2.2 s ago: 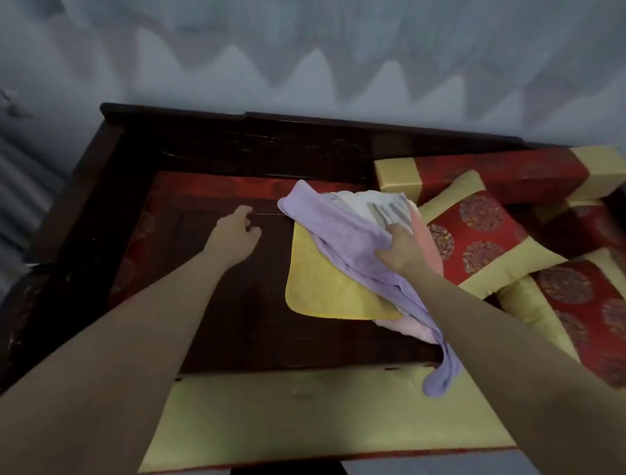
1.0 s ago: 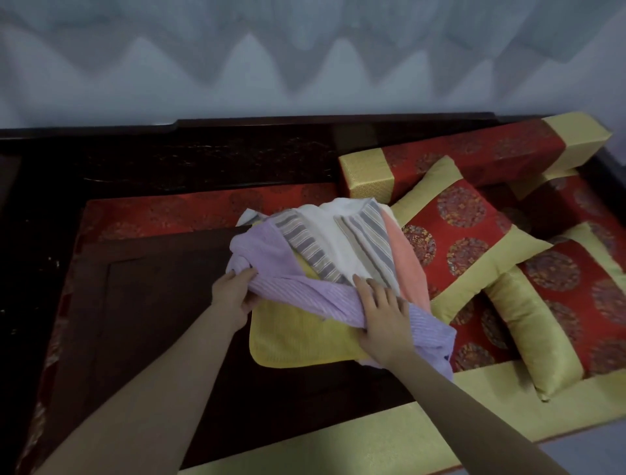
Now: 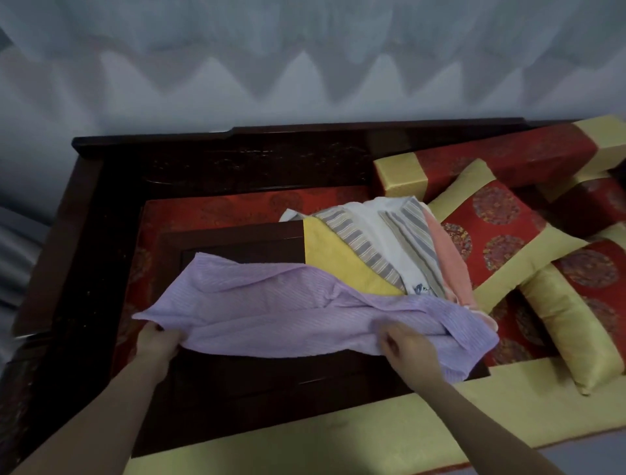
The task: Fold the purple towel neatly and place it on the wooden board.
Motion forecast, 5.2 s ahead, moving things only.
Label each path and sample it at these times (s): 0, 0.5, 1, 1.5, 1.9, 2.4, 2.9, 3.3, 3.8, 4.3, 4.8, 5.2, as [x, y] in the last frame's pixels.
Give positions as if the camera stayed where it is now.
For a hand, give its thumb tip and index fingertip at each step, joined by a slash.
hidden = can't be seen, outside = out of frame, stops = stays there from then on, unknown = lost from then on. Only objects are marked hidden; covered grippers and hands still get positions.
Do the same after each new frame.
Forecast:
purple towel: [313, 315] [313, 318] [323, 331] [311, 329] [309, 337] [263, 327] [256, 329] [251, 330] [256, 320] [239, 278] [183, 99] [196, 142]
left hand: [183, 340]/[181, 331] [156, 302]/[151, 301] [219, 193]/[226, 186] [293, 268]/[305, 262] [298, 290]/[305, 271] [191, 335]/[197, 330] [180, 378]/[173, 376] [180, 363]/[174, 364] [183, 346]/[180, 350] [144, 289]/[146, 289] [31, 53]/[48, 67] [47, 60]/[28, 45]
right hand: [383, 336]/[386, 341] [428, 381]/[428, 376] [399, 334]/[386, 315] [314, 281]/[312, 272] [299, 276]/[302, 270] [341, 333]/[347, 333] [314, 287]/[311, 294] [305, 302]/[291, 300] [280, 308]/[289, 292] [307, 203]/[311, 207] [322, 77]/[323, 49] [336, 57]/[339, 59]

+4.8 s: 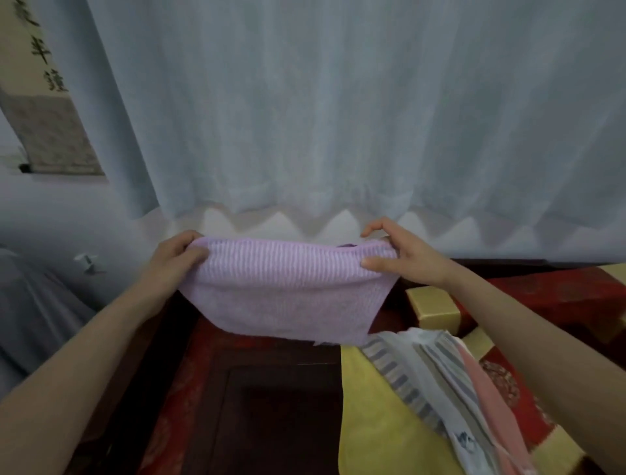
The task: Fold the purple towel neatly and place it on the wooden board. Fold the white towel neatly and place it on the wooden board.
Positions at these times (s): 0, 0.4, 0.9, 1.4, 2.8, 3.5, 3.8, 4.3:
purple towel: [291, 289] [291, 310] [292, 443] [289, 442] [321, 410] stops
white towel with gray stripes: [430, 377] [430, 377] [430, 377] [430, 377] [418, 367] [443, 292] [464, 238] [411, 359]
left hand: [205, 249]/[209, 255] [208, 250]/[206, 247] outside [226, 421]/[224, 425] [379, 411]/[381, 408] [409, 306]/[370, 255] [448, 308]/[427, 256] [411, 278]/[411, 274]
right hand: [366, 259]/[367, 242] [375, 245]/[377, 248] [382, 449]/[411, 465] [347, 388]/[343, 394] [453, 377]/[455, 382] [454, 234]/[446, 236] [489, 142]/[480, 140] [446, 252]/[449, 252]

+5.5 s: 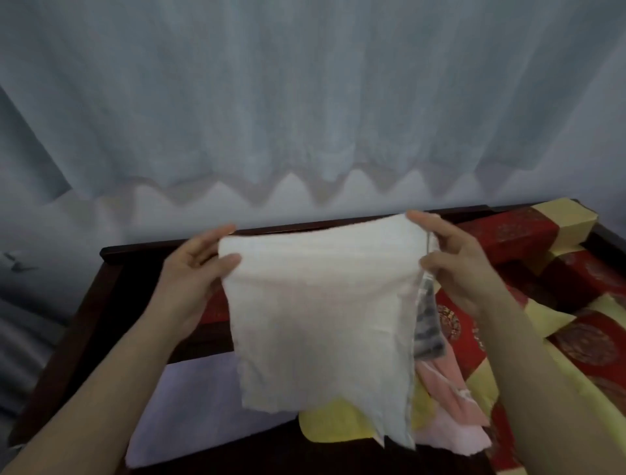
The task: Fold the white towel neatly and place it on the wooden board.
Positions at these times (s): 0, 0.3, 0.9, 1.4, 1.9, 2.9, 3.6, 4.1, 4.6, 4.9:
white towel with gray stripes: [328, 318] [329, 324] [321, 400] [321, 379] [316, 371] [316, 375] [321, 221] [321, 250] [325, 391] [320, 383]
left hand: [238, 261]/[235, 229] [244, 342]/[254, 317] [249, 413]/[253, 410] [278, 327]/[260, 320] [245, 331]/[251, 329] [262, 332]/[262, 339] [242, 208]/[237, 202] [242, 208]/[233, 208] [251, 429]/[259, 426] [257, 376]/[260, 378]
right hand: [421, 269]/[407, 222] [432, 329]/[402, 308] [391, 392]/[391, 390] [377, 328]/[384, 312] [372, 343]/[367, 342] [389, 343]/[379, 343] [428, 183]/[425, 184] [419, 181]/[415, 185] [415, 396]/[424, 404] [381, 360]/[380, 355]

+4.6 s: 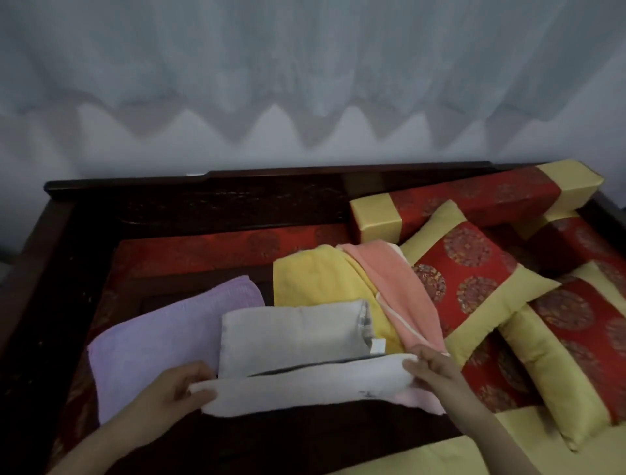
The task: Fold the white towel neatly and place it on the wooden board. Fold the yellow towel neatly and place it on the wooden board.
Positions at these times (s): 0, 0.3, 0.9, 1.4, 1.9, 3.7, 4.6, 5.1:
white towel with gray stripes: [298, 360] [294, 350] [297, 348] [288, 333] [178, 341] [167, 347] stops
yellow towel: [323, 282] [323, 282] [323, 282] [323, 282] [323, 282] [283, 344] [275, 317] [279, 315]
left hand: [214, 395]/[222, 394] [224, 337]/[228, 339] [231, 325]/[220, 325] [226, 322]/[218, 309] [107, 348]/[85, 359] [261, 399]/[253, 380] [220, 282]/[223, 285] [263, 266]/[260, 268]
right hand: [398, 367]/[406, 373] [363, 325]/[363, 320] [359, 316]/[374, 313] [354, 317]/[360, 310] [245, 296]/[258, 286] [314, 421]/[301, 419] [323, 295]/[321, 298] [297, 276]/[303, 281]

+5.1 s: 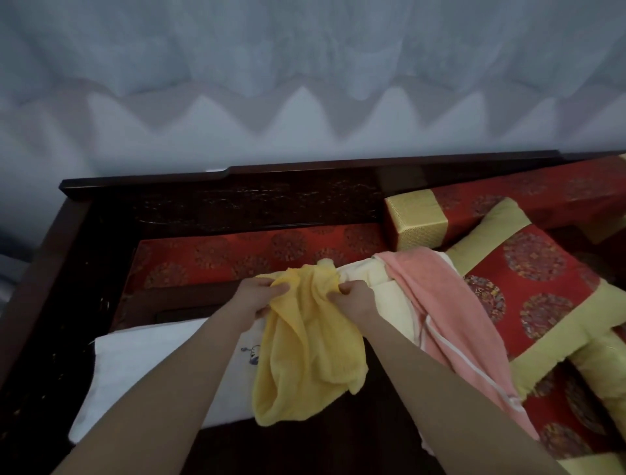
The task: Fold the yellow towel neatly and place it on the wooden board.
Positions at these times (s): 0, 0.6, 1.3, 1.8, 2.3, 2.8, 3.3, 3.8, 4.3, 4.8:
yellow towel: [308, 343] [352, 440] [349, 416] [349, 419] [356, 284] [414, 252] [369, 461] [370, 446] [370, 431] [374, 412]
left hand: [290, 283]/[286, 284] [282, 457]/[285, 461] [270, 361]/[265, 361] [281, 382]/[277, 376] [237, 250]/[235, 245] [196, 210]/[219, 210] outside [311, 330]/[301, 334] [304, 328]/[303, 334] [273, 308]/[274, 304]
right hand: [330, 294]/[336, 299] [429, 458]/[438, 466] [384, 340]/[387, 346] [381, 328]/[380, 332] [496, 205]/[501, 206] [591, 239]/[574, 213] outside [400, 336]/[416, 333] [431, 321]/[427, 332] [455, 309]/[459, 312]

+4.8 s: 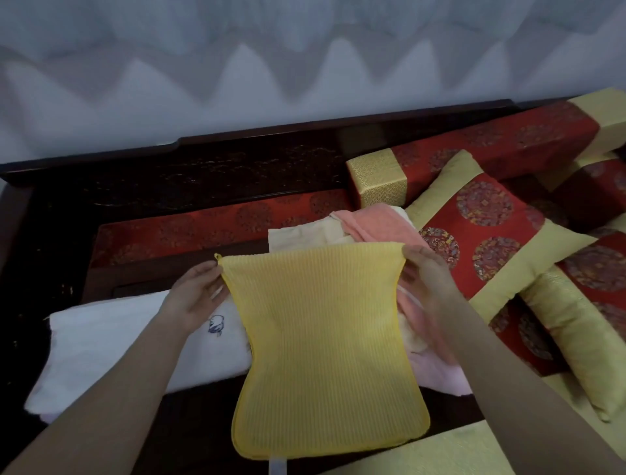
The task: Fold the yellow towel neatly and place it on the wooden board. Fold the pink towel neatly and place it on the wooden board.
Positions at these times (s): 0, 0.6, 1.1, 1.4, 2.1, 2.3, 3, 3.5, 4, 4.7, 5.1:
yellow towel: [323, 353] [325, 398] [327, 411] [330, 414] [114, 372] [112, 357] [120, 356] stops
salmon pink towel: [391, 230] [391, 230] [391, 230] [391, 230] [391, 230] [391, 230] [394, 257] [340, 314] [343, 327] [304, 290] [296, 211]
left hand: [224, 269]/[224, 265] [225, 453]/[238, 429] [244, 407]/[230, 397] [282, 381]/[269, 371] [62, 334]/[67, 327] [61, 339]/[57, 339] [227, 307]/[229, 295] [320, 284]/[323, 304] [328, 281]/[328, 279] [293, 186]/[335, 216] [201, 98]/[221, 83]
right hand: [399, 253]/[402, 255] [443, 414]/[426, 411] [402, 398]/[421, 394] [385, 402]/[410, 386] [246, 320]/[250, 317] [216, 309]/[226, 302] [396, 282]/[414, 279] [341, 378]/[324, 365] [370, 387]/[372, 385] [346, 257]/[311, 268] [440, 133]/[437, 128]

